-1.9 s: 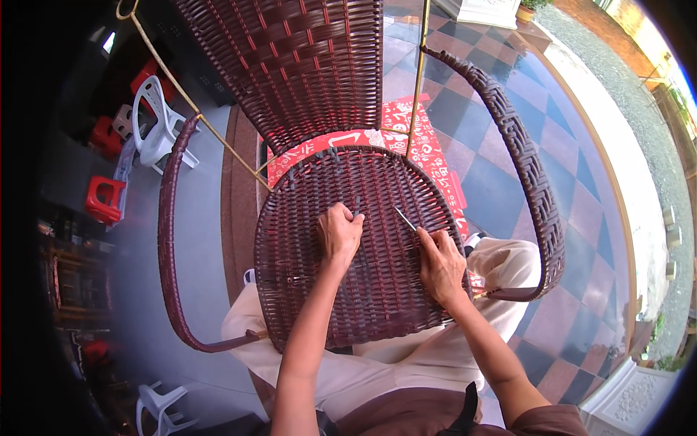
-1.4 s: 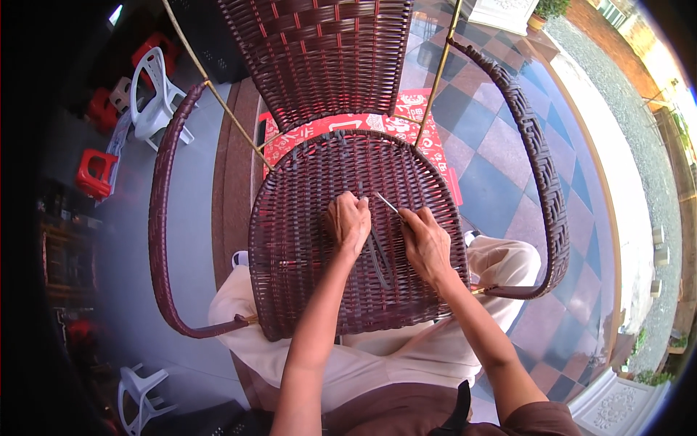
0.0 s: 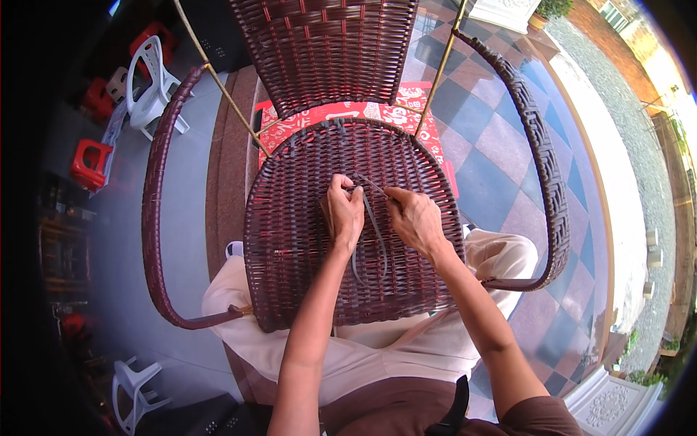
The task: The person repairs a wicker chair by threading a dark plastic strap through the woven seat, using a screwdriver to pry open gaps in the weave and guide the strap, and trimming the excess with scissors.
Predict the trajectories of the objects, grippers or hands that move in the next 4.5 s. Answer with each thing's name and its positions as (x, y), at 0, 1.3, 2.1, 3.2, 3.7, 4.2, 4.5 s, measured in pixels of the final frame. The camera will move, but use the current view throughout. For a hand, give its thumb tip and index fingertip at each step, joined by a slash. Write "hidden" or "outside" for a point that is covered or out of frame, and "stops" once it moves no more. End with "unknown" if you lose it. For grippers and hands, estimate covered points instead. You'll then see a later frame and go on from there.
dark gray plastic strap: (380, 240) (381, 245) (368, 248) stops
left hand: (355, 183)/(352, 188) (353, 192)/(350, 180) (360, 198)/(365, 210) (360, 194)/(364, 207) (359, 194)/(358, 192) (356, 195)/(353, 174) (353, 194)/(350, 171)

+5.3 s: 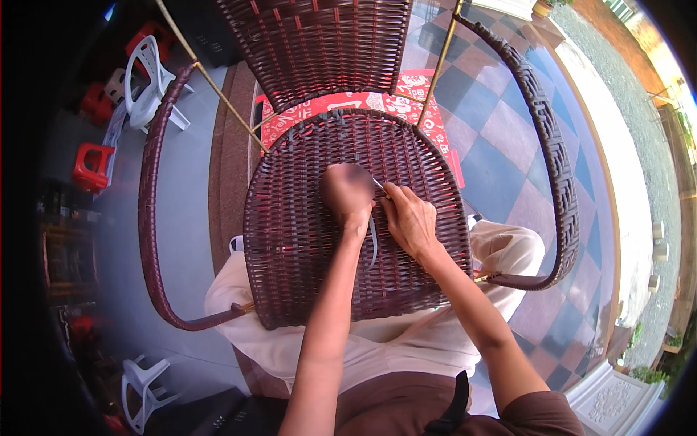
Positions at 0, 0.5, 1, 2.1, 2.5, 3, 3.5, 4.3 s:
flathead screwdriver with black and yellow handle: (382, 187) (366, 142) (363, 137) hidden hidden hidden hidden (353, 193)
dark gray plastic strap: (375, 241) (370, 230) (361, 215) (343, 77) (334, 67) (341, 60) (339, 53) (332, 235)
left hand: (361, 174)/(351, 173) (368, 197)/(347, 183) (362, 217)/(353, 201) (356, 180)/(353, 187) (354, 170)/(349, 179) (356, 143)/(353, 148) (351, 122)/(355, 127) (280, 233)/(294, 235)
right hand: (388, 198)/(391, 187) (366, 151)/(370, 148) (360, 142)/(367, 145) outside outside outside outside (354, 202)/(341, 191)

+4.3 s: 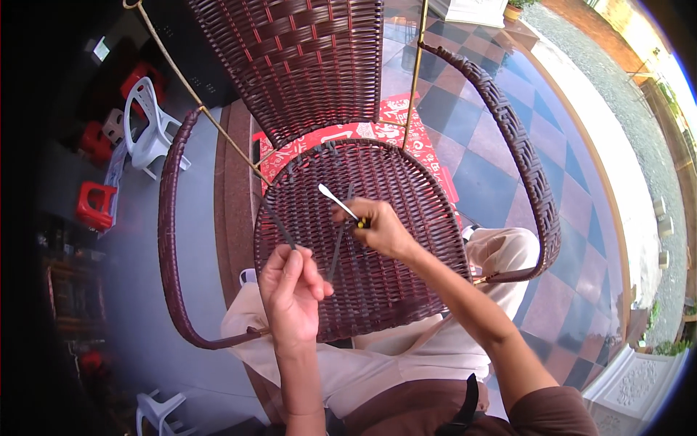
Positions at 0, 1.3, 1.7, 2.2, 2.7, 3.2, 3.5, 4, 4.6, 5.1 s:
flathead screwdriver with black and yellow handle: (352, 215) (378, 281) (377, 196) (370, 193) stops
dark gray plastic strap: (337, 251) (351, 190) (350, 190) (350, 191) (350, 190) (349, 190) (348, 188) (355, 194) (362, 206) (361, 203)
left hand: (292, 249)/(304, 250) (348, 190)/(354, 199) (349, 190)/(355, 199) (348, 191)/(352, 200) (348, 191)/(354, 201) (346, 189)/(353, 200) stops
right hand: (354, 223)/(341, 214) (380, 281)/(380, 254) (386, 209)/(382, 194) (383, 208)/(379, 202) (378, 217)/(374, 196) (375, 216)/(372, 194) (376, 219)/(372, 194) (376, 218)/(372, 197) (377, 204)/(379, 200) (378, 217)/(373, 192)

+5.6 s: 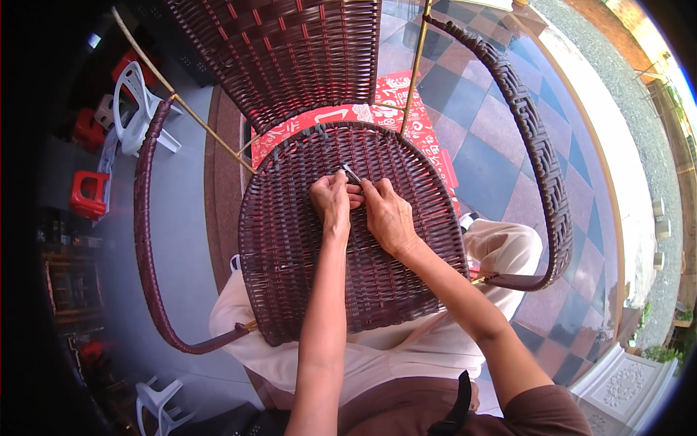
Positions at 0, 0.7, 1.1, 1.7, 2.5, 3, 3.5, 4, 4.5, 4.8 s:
flathead screwdriver with black and yellow handle: (360, 182) (362, 170) (360, 174) (360, 174) (366, 175) (362, 167) stops
dark gray plastic strap: (351, 189) (362, 218) (368, 235) (370, 230) (365, 231) (381, 223) (363, 234) (355, 224) (347, 219) (348, 225)
left hand: (340, 168)/(349, 182) (344, 175)/(352, 184) (346, 176)/(342, 168) (343, 175)/(342, 164) (346, 168)/(336, 160) (346, 169)/(340, 160) (345, 170)/(342, 158) (346, 169)/(336, 160) (344, 165)/(332, 162) (343, 176)/(339, 177)
right hand: (371, 203)/(367, 180) (370, 188)/(373, 180) (371, 192)/(367, 175) (373, 196)/(365, 174) (374, 190)/(369, 178) (371, 175)/(369, 175) (370, 191)/(364, 170) stops

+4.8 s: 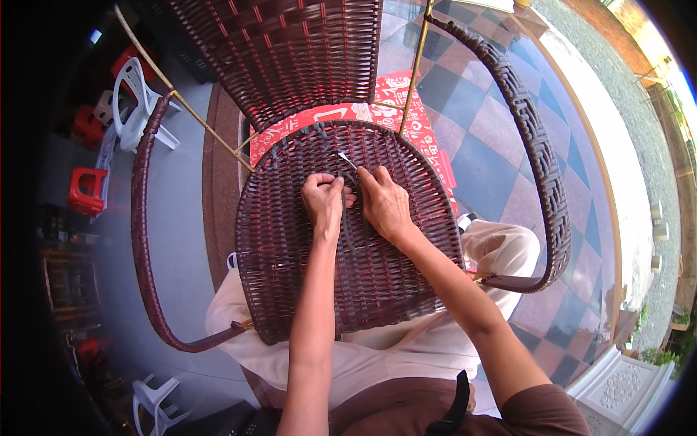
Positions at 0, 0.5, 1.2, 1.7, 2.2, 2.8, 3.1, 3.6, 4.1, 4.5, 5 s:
flathead screwdriver with black and yellow handle: (356, 169) (378, 163) (348, 139) (352, 121) (352, 104) (376, 43) (370, 41) (393, 160) (380, 162) (359, 152) (348, 161)
dark gray plastic strap: (345, 226) (379, 224) (384, 198) (336, 196) (340, 185) (336, 130) (337, 134) (340, 139) (340, 138) (341, 136) (350, 129)
left hand: (341, 176)/(336, 177) (340, 178)/(343, 183) (348, 179)/(348, 181) (333, 230)/(338, 230) (337, 208)/(346, 214) (340, 180)/(346, 179) (333, 185)/(339, 174) (330, 164)/(335, 156) (330, 165)/(326, 154) (334, 160)/(335, 153) (325, 170)/(323, 169)
right hand: (366, 190)/(362, 171) (368, 170)/(377, 169) (347, 152)/(349, 147) (351, 134)/(353, 131) (342, 117)/(344, 119) (351, 54)/(356, 55) (351, 52)/(356, 53) (377, 168)/(379, 167) (362, 178)/(368, 172) (344, 160)/(349, 156) (342, 173)/(338, 169)

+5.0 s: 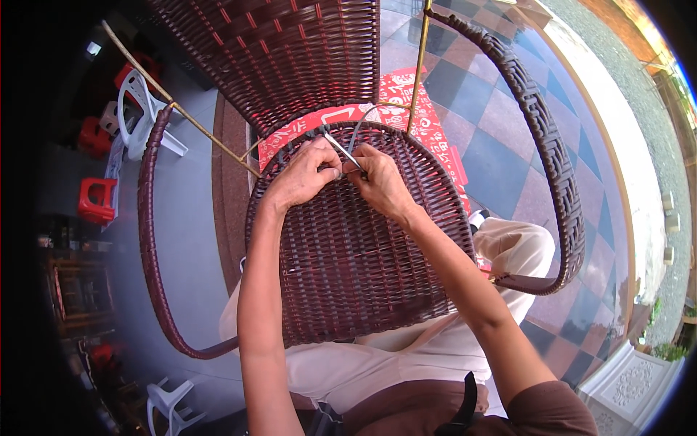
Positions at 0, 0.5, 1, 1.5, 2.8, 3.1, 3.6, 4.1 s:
flathead screwdriver with black and yellow handle: (355, 162) (372, 176) (379, 140) (375, 137) (354, 90) (337, 62) (336, 59) (343, 57)
dark gray plastic strap: (356, 130) (351, 142) (355, 137) (348, 162) (343, 130) (338, 123) (332, 110) (330, 109)
left hand: (332, 173)/(330, 171) (331, 176)/(341, 190) (335, 189)/(342, 194) (341, 191)/(349, 197) (357, 172)/(358, 178) (346, 167)/(345, 172) (343, 142)/(339, 144) (340, 131)/(341, 141)
right hand: (350, 175)/(346, 171) (351, 191)/(347, 189) (362, 141)/(364, 130) (359, 126)/(362, 116) (341, 101)/(348, 105) (327, 80)/(333, 84) (320, 71)/(324, 74) (323, 74)/(331, 80)

